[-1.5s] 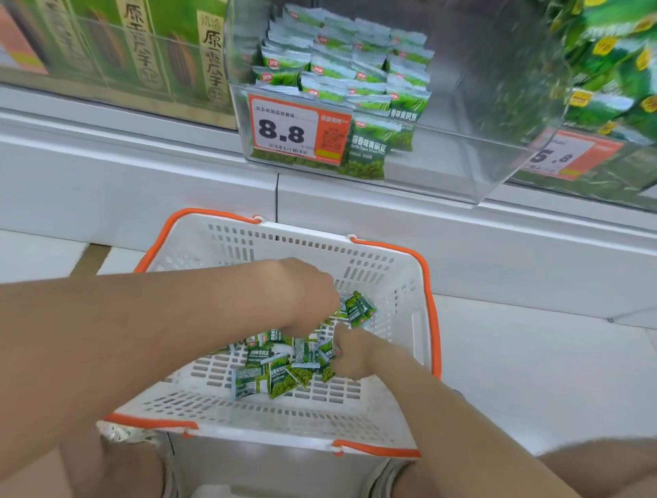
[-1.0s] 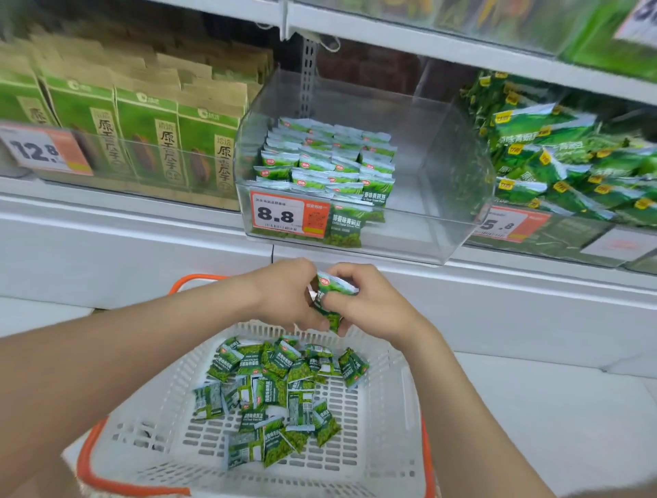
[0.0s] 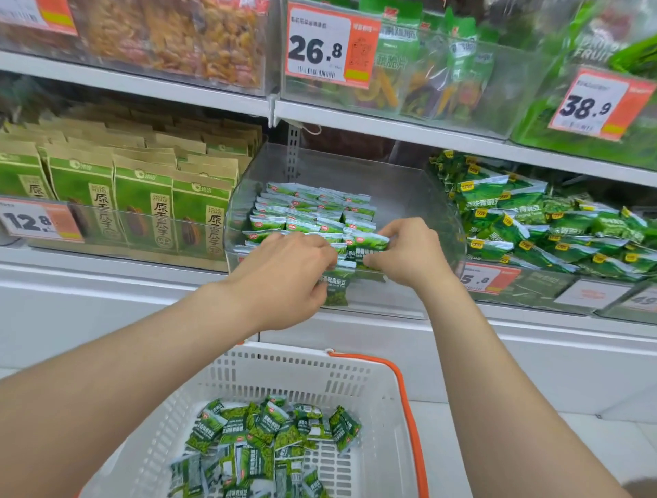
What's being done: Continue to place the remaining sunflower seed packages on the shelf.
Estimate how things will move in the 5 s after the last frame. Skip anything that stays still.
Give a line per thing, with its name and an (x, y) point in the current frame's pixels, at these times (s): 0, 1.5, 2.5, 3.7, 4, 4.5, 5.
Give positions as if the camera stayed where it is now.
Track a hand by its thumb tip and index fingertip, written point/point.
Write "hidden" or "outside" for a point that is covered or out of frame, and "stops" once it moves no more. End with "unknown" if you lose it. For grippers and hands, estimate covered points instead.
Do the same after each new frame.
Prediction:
small green snack packet: (365, 249) (366, 263) (366, 263) (366, 263) hidden hidden hidden
small green snack packet: (344, 427) (336, 415) (328, 422) (333, 305) (347, 257) (353, 261) (377, 253)
left hand: (323, 276)/(331, 266) (275, 421)/(269, 429) (279, 414)/(274, 418) (349, 304)/(313, 304) (339, 235)/(322, 258) (334, 220)/(327, 251) (323, 278)/(335, 274)
right hand: (367, 258)/(379, 237) (349, 446)/(337, 447) (332, 451)/(334, 449) (325, 262)/(296, 322) (341, 264)/(341, 280) (358, 253)/(363, 246) (372, 256)/(381, 241)

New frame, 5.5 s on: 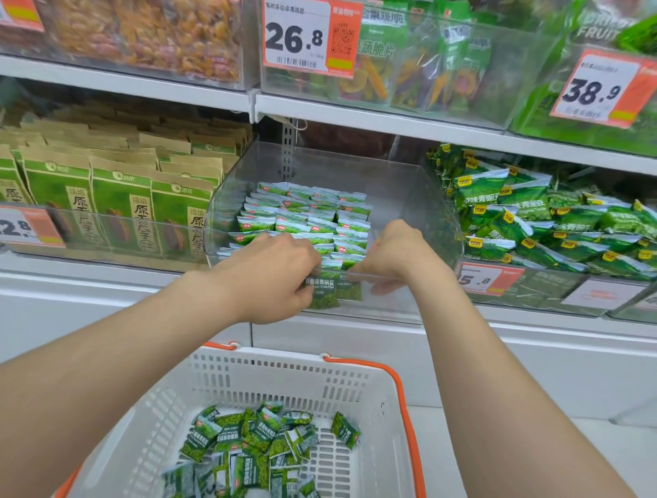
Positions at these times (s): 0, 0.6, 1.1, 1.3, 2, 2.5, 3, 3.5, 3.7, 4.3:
small green snack packet: (345, 430) (345, 430) (337, 424) (337, 426) (294, 388) (324, 282) (364, 257) (354, 281) (356, 284) (349, 289)
left hand: (311, 284)/(309, 280) (314, 355)/(294, 355) (274, 429)/(263, 439) (270, 419)/(260, 430) (288, 402)/(272, 379) (336, 309)/(302, 300) (303, 282)/(325, 262) (321, 291)/(306, 273) (322, 298)/(321, 273) (330, 316)/(312, 286)
right hand: (346, 276)/(374, 260) (349, 316)/(342, 322) (352, 452)/(349, 446) (352, 454)/(345, 440) (296, 398)/(290, 387) (328, 280)/(333, 262) (368, 248)/(360, 236) (373, 276)/(373, 270) (378, 277)/(368, 263) (343, 292)/(358, 278)

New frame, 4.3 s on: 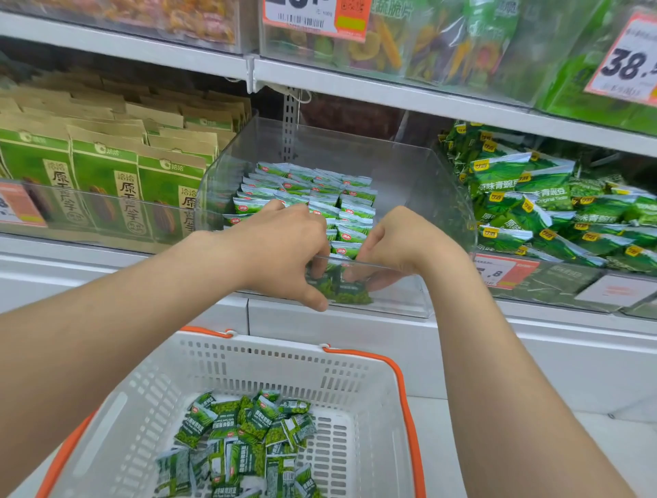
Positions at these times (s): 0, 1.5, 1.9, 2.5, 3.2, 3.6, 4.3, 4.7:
small green snack packet: (304, 483) hidden (305, 458) (286, 342) (398, 182) (385, 196) (379, 196) (381, 200)

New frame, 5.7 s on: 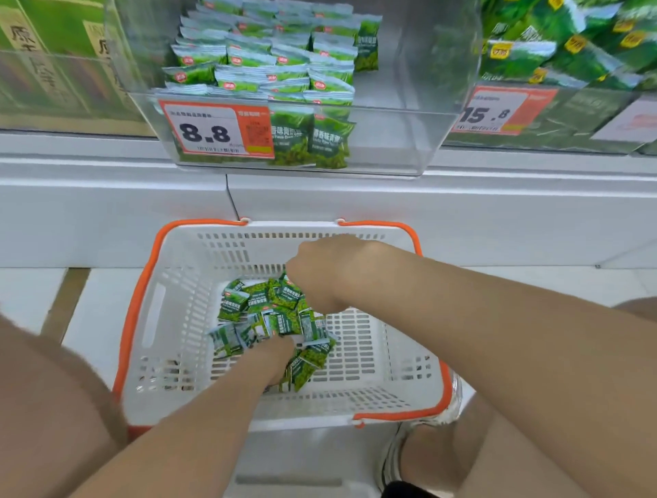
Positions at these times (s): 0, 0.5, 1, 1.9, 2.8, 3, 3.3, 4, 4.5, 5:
small green snack packet: hidden (323, 303) (341, 202) (379, 24) (364, 48) (363, 46) (364, 40) (366, 50) stops
left hand: (271, 368)/(288, 351) (322, 314)/(308, 311) (332, 184)/(341, 205) (317, 57)/(310, 50) (340, 98)/(336, 52) (339, 94)/(335, 52) (338, 71)/(330, 53) (294, 283)/(283, 286) (279, 306)/(302, 270) (282, 302)/(287, 293)
right hand: (319, 277)/(316, 282) (328, 246)/(320, 253) (356, 214)/(341, 180) (384, 7)/outside (378, 38)/(379, 24) (371, 42)/(371, 40) (383, 40)/(386, 39) (319, 210)/(336, 209) (315, 244)/(322, 242) (313, 228)/(319, 234)

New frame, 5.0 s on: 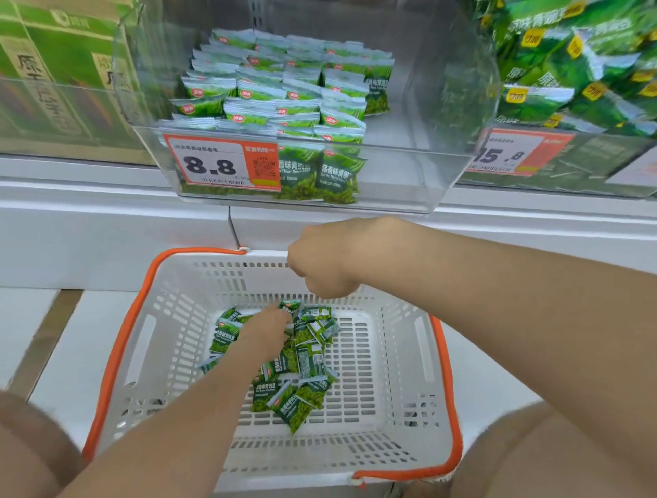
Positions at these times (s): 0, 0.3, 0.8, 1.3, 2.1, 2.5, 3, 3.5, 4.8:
small green snack packet: (287, 318) (328, 298) (368, 247) (393, 68) (379, 85) (377, 78) (384, 88) stops
left hand: (281, 333)/(286, 323) (326, 292)/(340, 283) (360, 257)/(357, 212) (325, 115)/(306, 113) (278, 118)/(270, 136) (281, 118)/(271, 135) (318, 196)/(302, 197) (263, 363)/(268, 354) (355, 289)/(340, 244)
right hand: (317, 264)/(324, 272) (358, 257)/(359, 256) (369, 243)/(360, 198) (393, 56)/(402, 34) (395, 81)/(420, 40) (388, 103)/(381, 108) (322, 161)/(322, 143) (335, 331)/(335, 331) (353, 293)/(358, 234)

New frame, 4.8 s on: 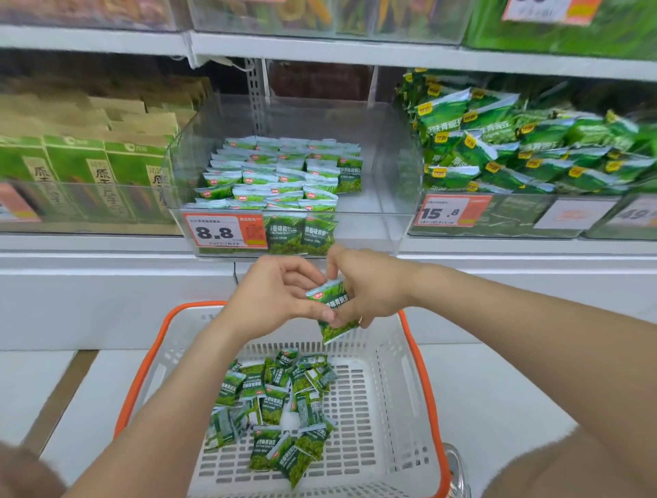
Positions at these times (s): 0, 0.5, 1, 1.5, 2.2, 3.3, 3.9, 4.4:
small green snack packet: (333, 310) (336, 258) (352, 172) (348, 178) (347, 180) stops
small green snack packet: (230, 386) (230, 386) (230, 386) (230, 386) (230, 386) (229, 372) (244, 366) (296, 315)
left hand: (332, 321)/(321, 287) (333, 237)/(321, 235) (301, 199)/(294, 211) (300, 211)/(273, 225) (299, 206)/(280, 223) (251, 396)/(231, 366) (251, 366)/(242, 362) (311, 313)/(298, 308)
right hand: (332, 326)/(335, 279) (328, 268)/(343, 249) (360, 179)/(372, 160) (355, 181)/(373, 156) (358, 184)/(362, 174) (298, 353)/(296, 359) (294, 332)/(288, 333) (295, 350)/(291, 306)

